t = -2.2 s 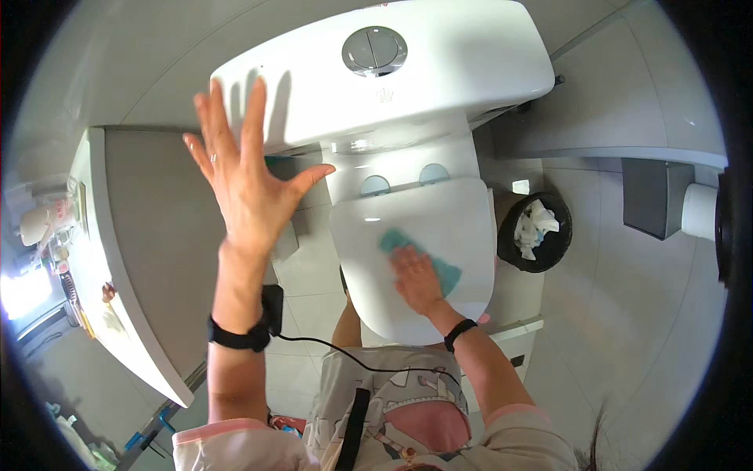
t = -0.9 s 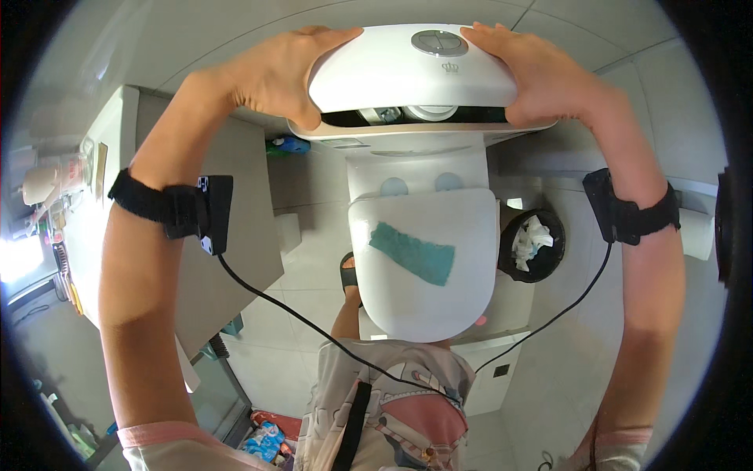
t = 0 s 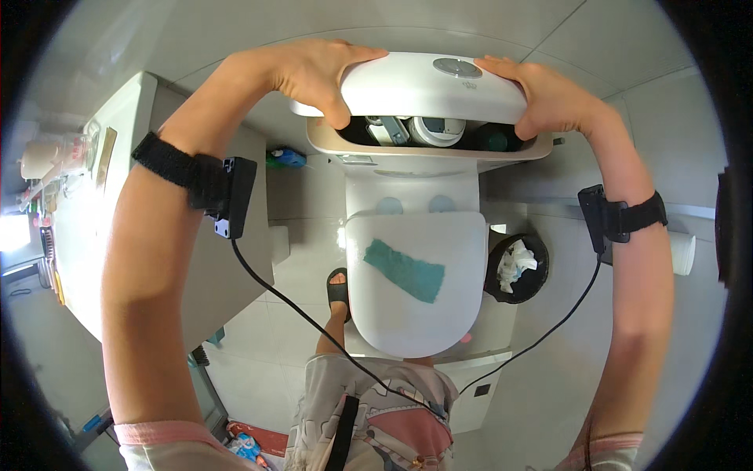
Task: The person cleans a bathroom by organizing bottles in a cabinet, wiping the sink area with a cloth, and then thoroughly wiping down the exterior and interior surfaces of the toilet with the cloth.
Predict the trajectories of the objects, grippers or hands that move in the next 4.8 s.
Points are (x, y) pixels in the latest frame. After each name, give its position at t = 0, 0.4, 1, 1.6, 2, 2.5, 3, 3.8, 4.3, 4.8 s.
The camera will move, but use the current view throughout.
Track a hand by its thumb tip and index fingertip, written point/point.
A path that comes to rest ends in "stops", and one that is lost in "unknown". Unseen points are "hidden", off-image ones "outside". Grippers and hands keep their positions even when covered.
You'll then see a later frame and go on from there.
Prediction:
teal cleaning cloth: (405, 270) (405, 270) (405, 270) (405, 270) (405, 270) (432, 237) (461, 293) (462, 287) (397, 338) (470, 330)
white toilet tank lid with flush button: (426, 86) (421, 77) (423, 85) (432, 103) (288, 62) stops
left hand: (321, 117)/(373, 55) (333, 103)/(376, 51) (326, 120)/(377, 53) (336, 138)/(378, 67) (346, 152)/(389, 81) (348, 270)/(326, 257) (355, 301)/(338, 304) (335, 304)/(349, 316) (326, 305)/(342, 314) (346, 309)/(352, 315)
right hand: (530, 124)/(481, 64) (534, 114)/(482, 59) (521, 129)/(481, 64) (501, 149)/(478, 77) (478, 180)/(485, 128) (415, 252)/(418, 227) (432, 288)/(457, 276) (429, 289)/(456, 276) (390, 350)/(384, 333) (480, 329)/(473, 329)

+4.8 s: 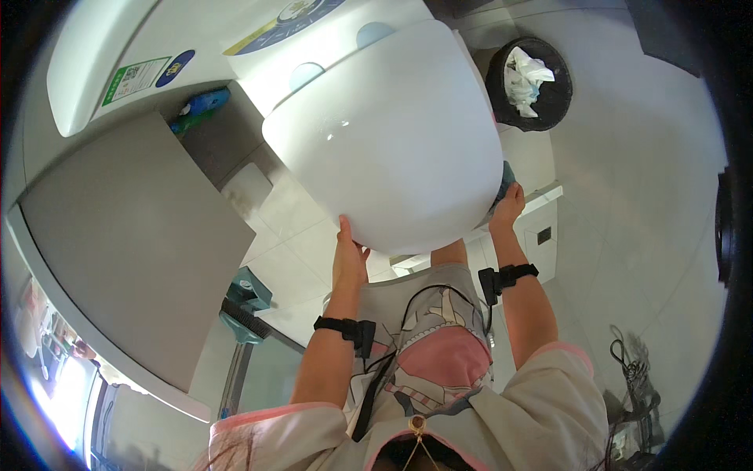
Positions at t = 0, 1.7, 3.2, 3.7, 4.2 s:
teal cleaning cloth: (504, 184) (506, 163) (416, 188) (364, 244) (249, 186)
white toilet seat cover: (388, 141) (232, 81) (252, 77) stops
white toilet seat ring: hidden (252, 93) (276, 77) stops
left hand: (340, 221)/(356, 220) (119, 213)/(143, 192) (189, 253)/(127, 256) (230, 320)/(189, 311) (328, 332)/(298, 320)
right hand: (515, 179)/(507, 181) (519, 143)/(510, 139) (439, 203)/(419, 179) (402, 260)/(377, 247) (283, 172)/(255, 159)

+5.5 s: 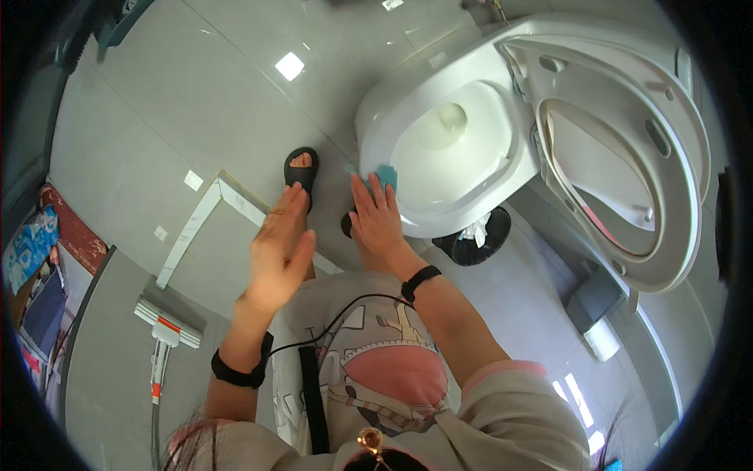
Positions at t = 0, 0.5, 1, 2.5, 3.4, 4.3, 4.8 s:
teal cleaning cloth: (381, 180) (455, 203) (479, 194) (474, 208) (467, 201) (519, 125) (527, 116)
left hand: (303, 235)/(301, 195) (324, 237)/(322, 202) (349, 240)/(346, 207) (405, 122)/(383, 74) (394, 41)/(381, 4) (391, 33)/(380, 5) (390, 34)/(378, 8)
right hand: (354, 213)/(354, 184) (443, 227)/(456, 203) (462, 210)/(484, 207) (462, 208)/(453, 207) (458, 207)/(462, 187) (512, 133)/(508, 111) (523, 125)/(519, 105)

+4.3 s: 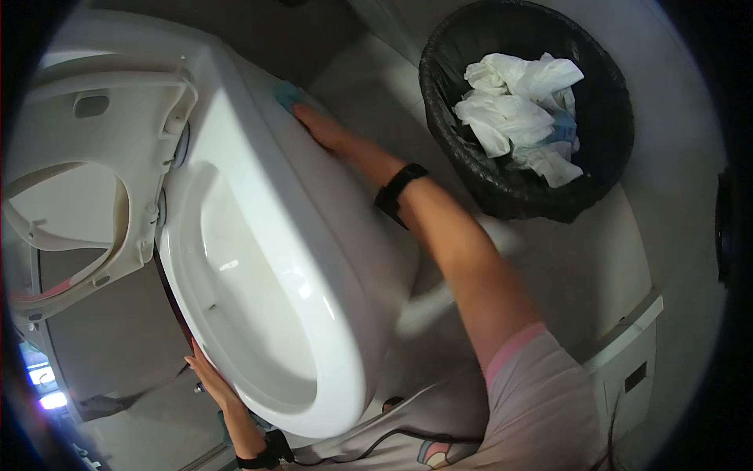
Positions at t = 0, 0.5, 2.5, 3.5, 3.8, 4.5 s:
teal cleaning cloth: (288, 95) (279, 85) (416, 265) (397, 345) (414, 339) (369, 356)
left hand: (185, 356)/(195, 336) (185, 357)/(197, 337) (177, 356)/(195, 326) (390, 342)/(399, 333) (409, 331)/(418, 320) (377, 365)/(357, 347)
right hand: (297, 105)/(289, 115) (283, 91)/(284, 95) (406, 275)/(389, 268) (393, 322)/(383, 316) (401, 330)/(396, 319) (449, 290)/(448, 280)

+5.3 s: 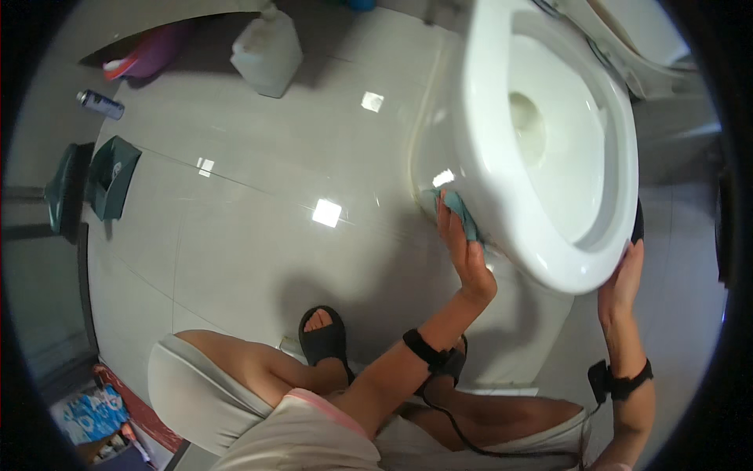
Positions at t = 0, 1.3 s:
teal cleaning cloth: (452, 211) (470, 38)
left hand: (472, 240)/(452, 201) (446, 24)/(474, 31)

